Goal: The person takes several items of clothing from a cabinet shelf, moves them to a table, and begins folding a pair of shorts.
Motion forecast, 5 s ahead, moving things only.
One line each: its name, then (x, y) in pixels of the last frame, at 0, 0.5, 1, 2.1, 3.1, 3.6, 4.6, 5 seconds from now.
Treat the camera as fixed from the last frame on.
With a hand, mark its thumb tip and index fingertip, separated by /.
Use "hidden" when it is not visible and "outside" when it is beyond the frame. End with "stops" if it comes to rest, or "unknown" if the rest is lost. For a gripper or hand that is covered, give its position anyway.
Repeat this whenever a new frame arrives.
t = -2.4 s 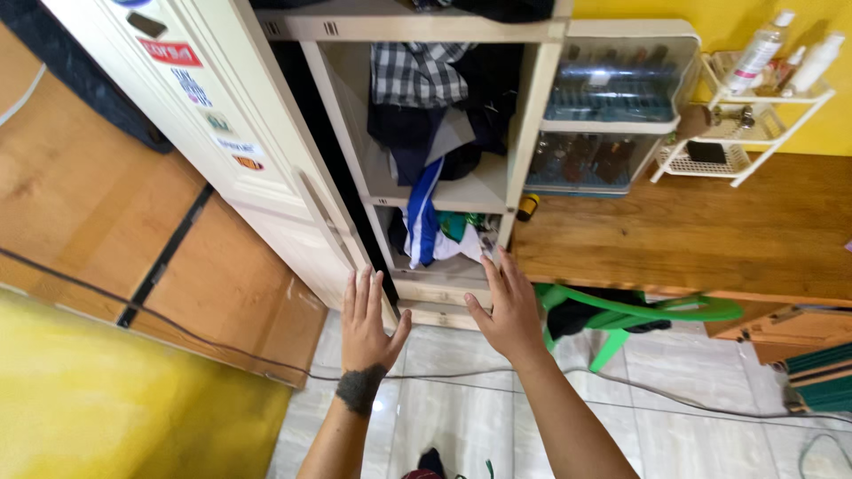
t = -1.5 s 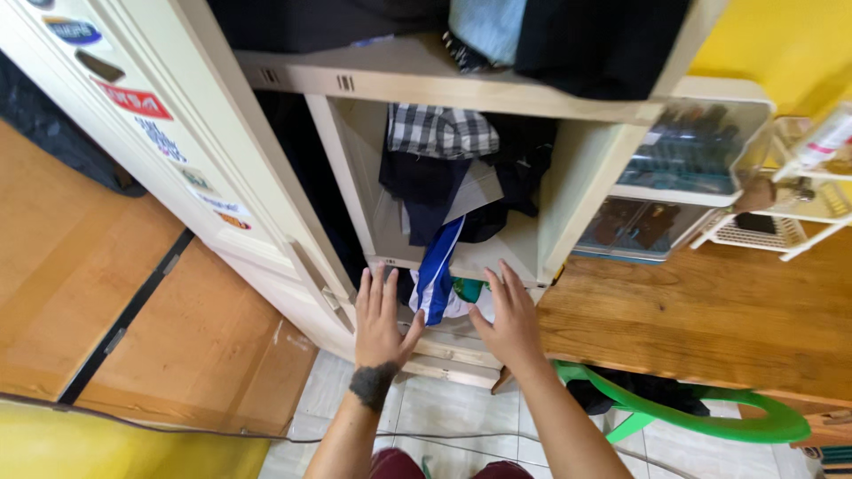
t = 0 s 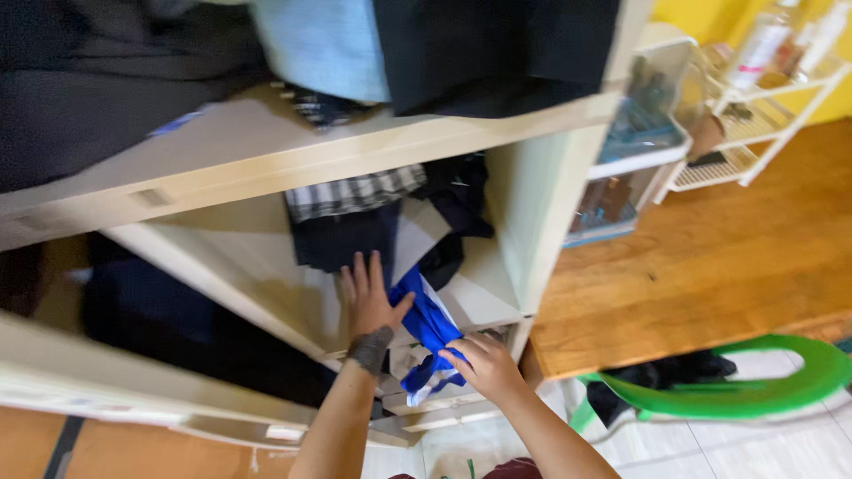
bundle of mixed clothes (plaid, olive, navy, blue): (366, 239) (376, 251) (374, 286) (397, 310) (427, 344) (415, 300) (420, 321) (416, 316)
left hand: (408, 297)/(375, 253) (400, 311)/(393, 300) (415, 362)/(409, 345) (362, 346)/(313, 310) (366, 356)/(332, 322) (420, 362)/(376, 343) (369, 294)/(334, 269) (376, 309)/(337, 285)
right hand: (443, 355)/(450, 345) (477, 302)/(481, 291) (430, 304)/(463, 271) (475, 256)/(488, 241) (480, 314)/(487, 310) (408, 297)/(457, 225) (450, 288)/(474, 258) (445, 287)/(477, 232)

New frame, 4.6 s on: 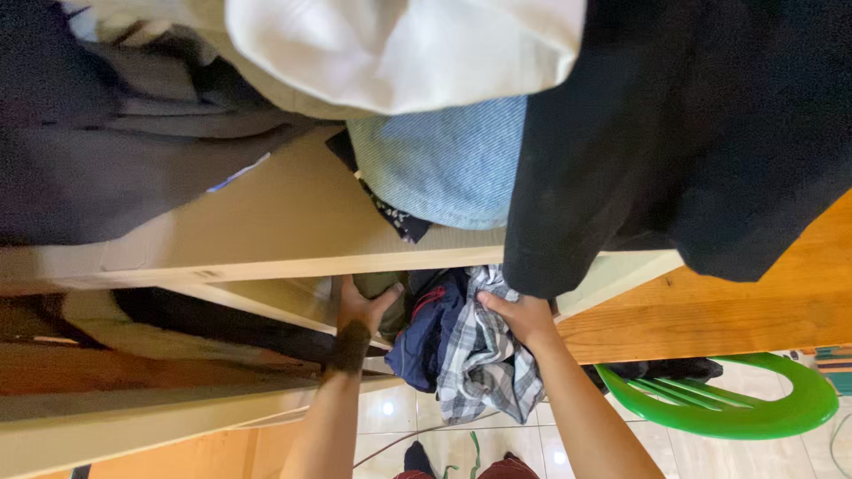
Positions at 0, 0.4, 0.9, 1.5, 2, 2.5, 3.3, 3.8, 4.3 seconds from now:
left hand: (399, 287)/(365, 254) (404, 299)/(367, 270) (404, 307)/(363, 278) (402, 291)/(352, 265) (405, 283)/(336, 246) (398, 294)/(350, 269) (403, 305)/(360, 288) (409, 340)/(369, 330) (397, 324)/(347, 293)
right hand: (482, 297)/(507, 262) (478, 298)/(517, 242) (474, 300)/(519, 239) (477, 300)/(514, 250) (474, 304)/(524, 243) (471, 306)/(517, 241) (471, 315)/(514, 249) (473, 339)/(515, 275) (485, 322)/(516, 281)

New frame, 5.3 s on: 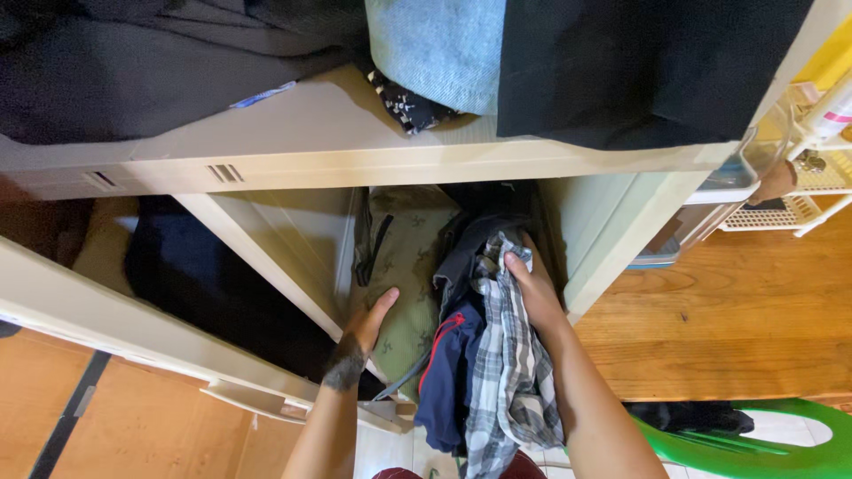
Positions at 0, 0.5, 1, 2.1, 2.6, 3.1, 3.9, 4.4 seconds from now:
bundle of mixed clothes (plaid, olive, navy, blue): (459, 326) (454, 326) (454, 325) (466, 352) outside outside outside outside
left hand: (392, 292)/(389, 281) (395, 303)/(368, 277) (392, 306)/(363, 280) (405, 347)/(362, 306) outside outside unknown
right hand: (511, 254)/(509, 237) (512, 264)/(517, 237) (516, 260)/(498, 260) (528, 269)/(500, 265) outside outside outside outside

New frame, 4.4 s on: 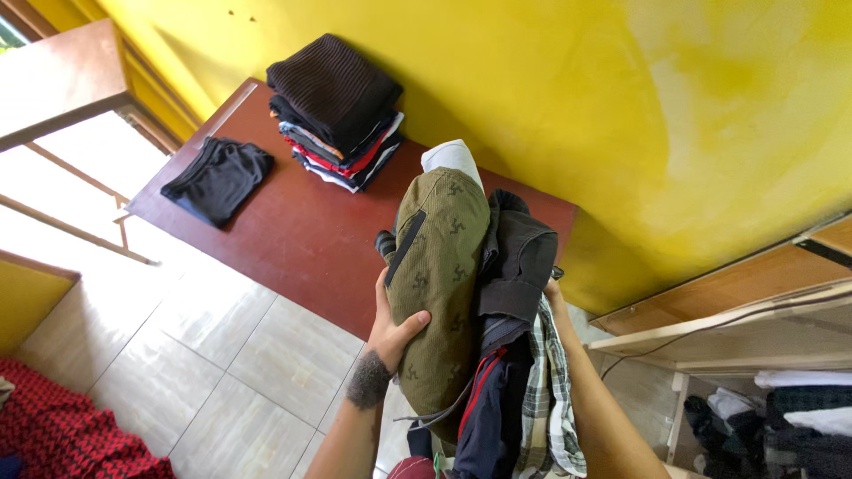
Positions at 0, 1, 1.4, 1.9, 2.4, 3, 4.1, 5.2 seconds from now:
bundle of mixed clothes (plaid, olive, navy, blue): (477, 317) (322, 255) (381, 246) (395, 264) stops
left hand: (425, 316)/(390, 264) (259, 265)/(227, 225) (344, 254)/(322, 218) (354, 251)/(345, 216) (368, 260)/(351, 213) (373, 267)/(361, 216) (372, 243)/(360, 211) (389, 274)/(396, 234)
right hand: (548, 276)/(523, 275) (403, 221)/(398, 215) (422, 232)/(448, 206) (411, 254)/(436, 224) (406, 257)/(432, 225) (405, 257)/(432, 224) (452, 238)/(472, 225) (404, 277)/(423, 235)

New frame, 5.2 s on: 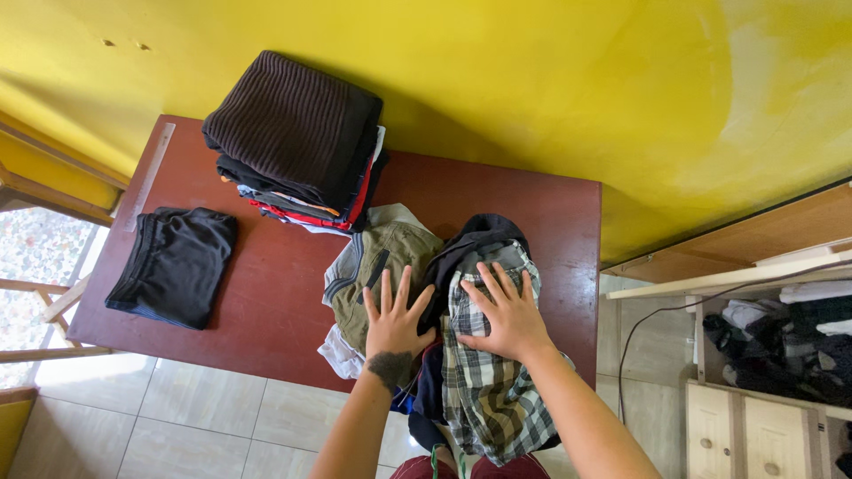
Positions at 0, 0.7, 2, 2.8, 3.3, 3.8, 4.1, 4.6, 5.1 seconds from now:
bundle of mixed clothes (plaid, olive, navy, blue): (442, 326) (448, 324) (419, 320) stops
left hand: (436, 334)/(429, 285) (472, 346)/(460, 289) (577, 336)/(586, 308) outside outside outside outside outside outside
right hand: (460, 339)/(465, 282) (503, 315)/(489, 305) (596, 358)/(603, 329) outside outside outside outside outside outside

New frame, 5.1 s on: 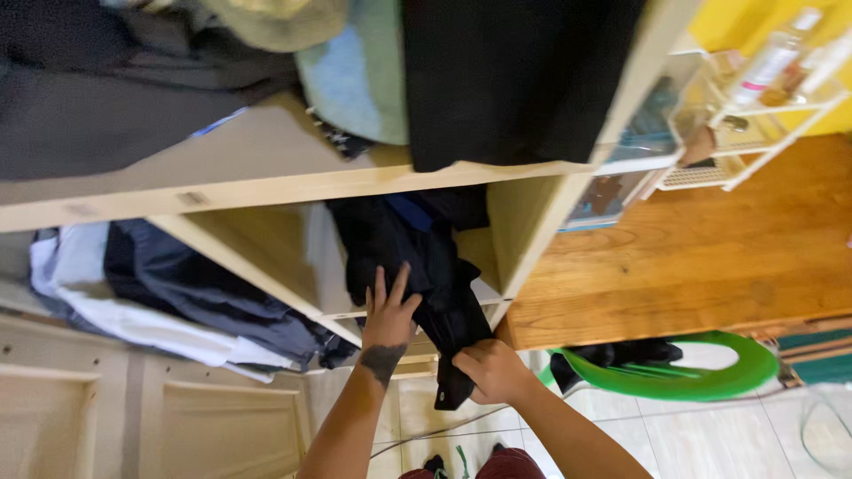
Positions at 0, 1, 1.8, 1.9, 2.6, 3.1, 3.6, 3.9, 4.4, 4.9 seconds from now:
black garment: (423, 293) (421, 343) outside outside outside outside outside outside outside outside
left hand: (411, 321)/(422, 292) (421, 381)/(416, 346) outside outside outside outside outside outside outside outside
right hand: (463, 377)/(461, 363) (448, 383)/(439, 361) (345, 459)/(322, 456) outside outside outside outside outside outside outside

